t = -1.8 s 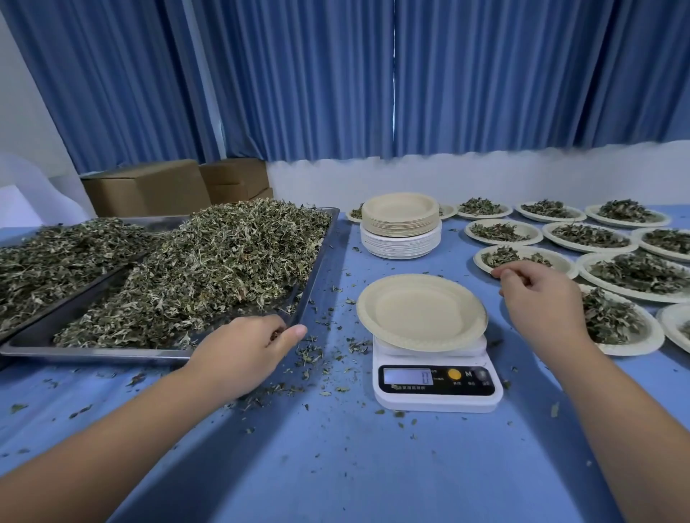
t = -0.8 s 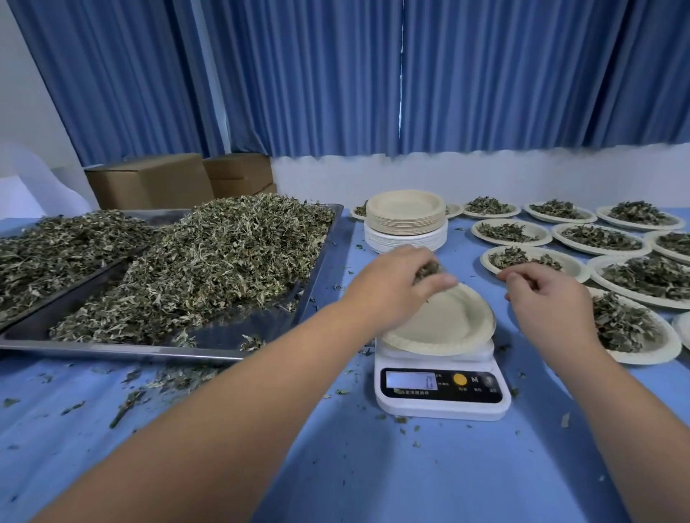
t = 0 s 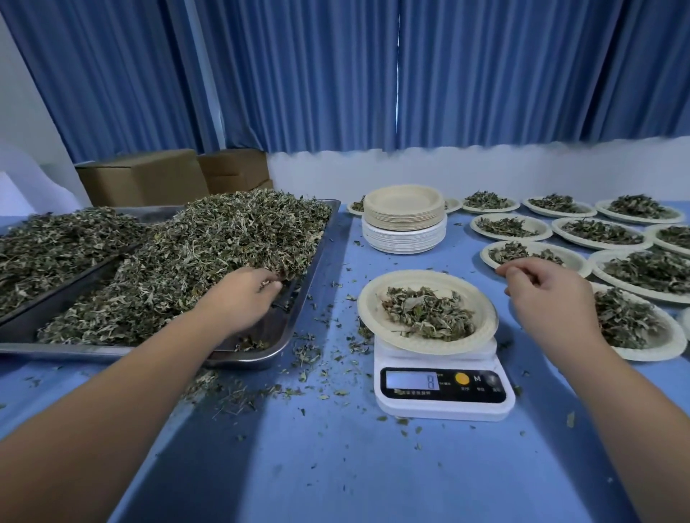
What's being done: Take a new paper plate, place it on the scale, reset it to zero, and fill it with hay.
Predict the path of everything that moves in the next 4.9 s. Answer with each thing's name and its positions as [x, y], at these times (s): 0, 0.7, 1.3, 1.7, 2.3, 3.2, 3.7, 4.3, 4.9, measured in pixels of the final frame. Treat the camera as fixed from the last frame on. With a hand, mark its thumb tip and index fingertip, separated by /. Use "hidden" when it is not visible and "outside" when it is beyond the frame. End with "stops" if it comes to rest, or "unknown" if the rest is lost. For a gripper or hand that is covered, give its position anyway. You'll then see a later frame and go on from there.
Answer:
handful of hay: hidden hidden hidden hidden hidden [270, 300] [254, 289] [401, 231] [428, 284]
left hand: [278, 281]/[276, 275] [355, 346]/[365, 323] [370, 345]/[372, 349] [358, 343]/[358, 349] [416, 277]/[418, 256] [262, 318]/[274, 298] [254, 286]/[268, 287] [390, 228]/[408, 237] [442, 238]/[447, 257]

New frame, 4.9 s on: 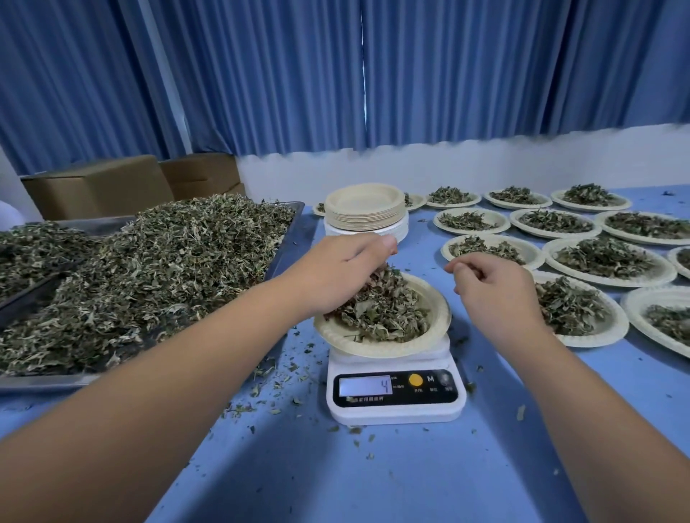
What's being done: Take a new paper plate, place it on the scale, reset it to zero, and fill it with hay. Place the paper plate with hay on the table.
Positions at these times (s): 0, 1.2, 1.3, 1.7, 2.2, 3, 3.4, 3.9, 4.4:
beige paper plate: [383, 314] [383, 314] [383, 314] [379, 317] [390, 305] outside hidden hidden hidden
left hand: [389, 237]/[398, 256] [311, 297]/[314, 277] [311, 297]/[309, 279] [322, 314]/[327, 333] [327, 306]/[340, 315] outside unknown
right hand: [462, 266]/[442, 269] [454, 270]/[450, 287] [443, 278]/[456, 309] [436, 283]/[460, 321] [463, 300]/[452, 310] unknown

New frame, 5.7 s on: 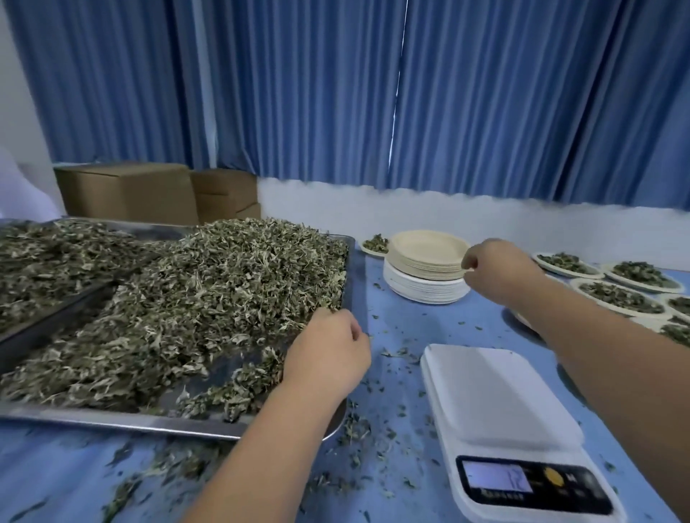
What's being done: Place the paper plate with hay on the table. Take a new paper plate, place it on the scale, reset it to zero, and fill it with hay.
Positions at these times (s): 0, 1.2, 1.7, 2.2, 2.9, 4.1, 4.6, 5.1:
beige paper plate: [429, 248] [416, 243] [453, 275] [470, 370] [487, 377] stops
left hand: [359, 329]/[362, 338] [356, 330]/[352, 339] [355, 333]/[351, 342] [307, 318]/[272, 307] [339, 317]/[317, 301] [361, 369]/[291, 366] [367, 375]/[304, 375] [356, 388]/[310, 422]
right hand: [476, 273]/[462, 273] [429, 245]/[432, 250] [479, 310]/[471, 311] [525, 422]/[494, 416] [568, 365]/[550, 375] [586, 369]/[603, 413] [578, 432]/[618, 469] [570, 480]/[612, 501]

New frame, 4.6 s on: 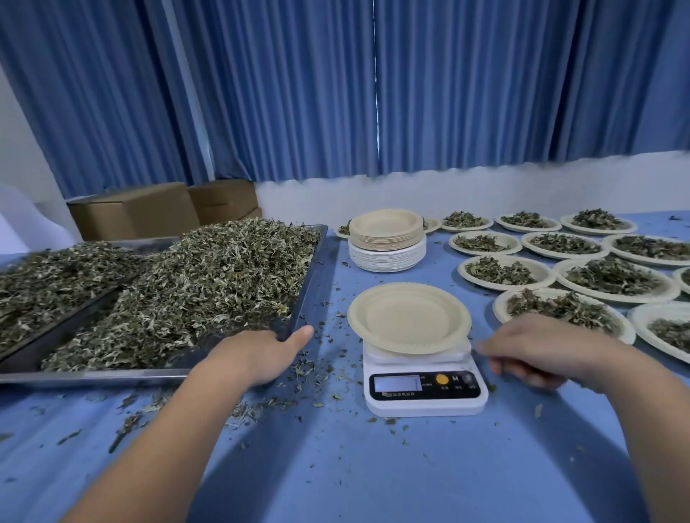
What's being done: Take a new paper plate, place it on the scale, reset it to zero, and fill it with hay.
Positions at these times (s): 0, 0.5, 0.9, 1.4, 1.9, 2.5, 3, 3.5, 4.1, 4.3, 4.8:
handful of hay: hidden hidden [271, 330] [366, 274] [416, 321] stops
handful of hay: hidden hidden hidden hidden hidden hidden [220, 326] [239, 314] [255, 291] [298, 265] [395, 297]
left hand: [312, 326]/[275, 337] [303, 336]/[269, 365] [287, 324]/[263, 354] [375, 252]/[373, 281] [427, 268]/[421, 261] [192, 298]/[170, 289] [213, 344]/[205, 310] [251, 304]/[243, 292] [271, 278]/[258, 294] [315, 235]/[306, 255] [422, 252]/[414, 256]
right hand: [472, 349]/[498, 371] [467, 386]/[494, 395] [469, 380]/[497, 392] [496, 314]/[499, 335] [489, 297]/[491, 322] [412, 295]/[416, 320] [458, 287]/[459, 315] [464, 288]/[465, 316] [470, 285]/[474, 312] stops

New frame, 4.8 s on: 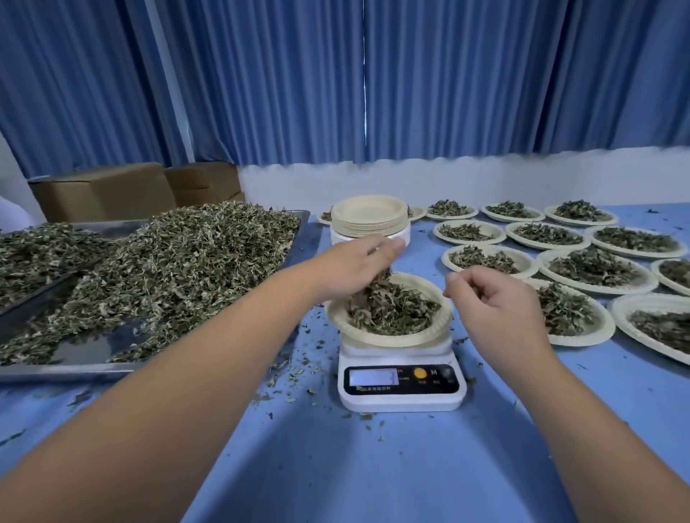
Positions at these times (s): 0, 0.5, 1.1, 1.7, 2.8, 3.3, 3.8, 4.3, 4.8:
pinch of hay: hidden hidden hidden [239, 311] [227, 289] [215, 287] [302, 254] [381, 285] hidden
left hand: [403, 238]/[396, 244] [271, 281]/[271, 265] [259, 324]/[250, 292] [237, 316]/[246, 300] [220, 292]/[233, 284] [232, 280]/[230, 285] [314, 243]/[320, 255] [395, 248]/[396, 230] [261, 302]/[271, 300]
right hand: [452, 276]/[452, 303] [452, 279]/[456, 307] [429, 268]/[421, 272] [347, 285]/[344, 280] [438, 271]/[430, 290] [447, 269]/[440, 290] stops

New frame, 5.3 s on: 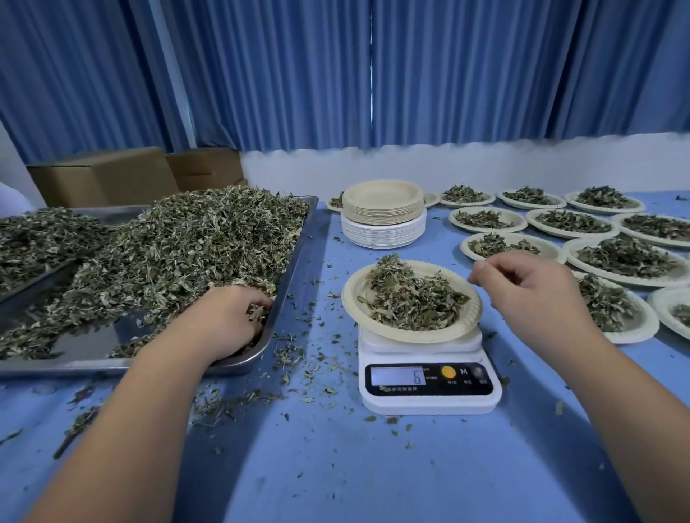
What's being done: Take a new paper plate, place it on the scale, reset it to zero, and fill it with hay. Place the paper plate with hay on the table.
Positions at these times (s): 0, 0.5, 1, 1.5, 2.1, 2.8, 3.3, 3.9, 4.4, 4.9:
beige paper plate: [411, 302] [411, 302] [411, 302] [411, 304] [416, 292] [484, 181] [643, 103] outside outside outside
left hand: [256, 322]/[272, 302] [256, 278]/[264, 277] [262, 277]/[269, 276] [351, 284]/[341, 257] [346, 284]/[358, 273] [436, 189]/[453, 169] [584, 115]/[587, 109] [627, 134]/[643, 127] [619, 149]/[635, 139] [568, 115]/[580, 107]
right hand: [478, 262]/[470, 285] [479, 262]/[470, 284] [480, 262]/[471, 283] [474, 286]/[474, 299] [478, 284]/[465, 287] [535, 187]/[526, 189] outside outside outside [642, 149]/[633, 154]

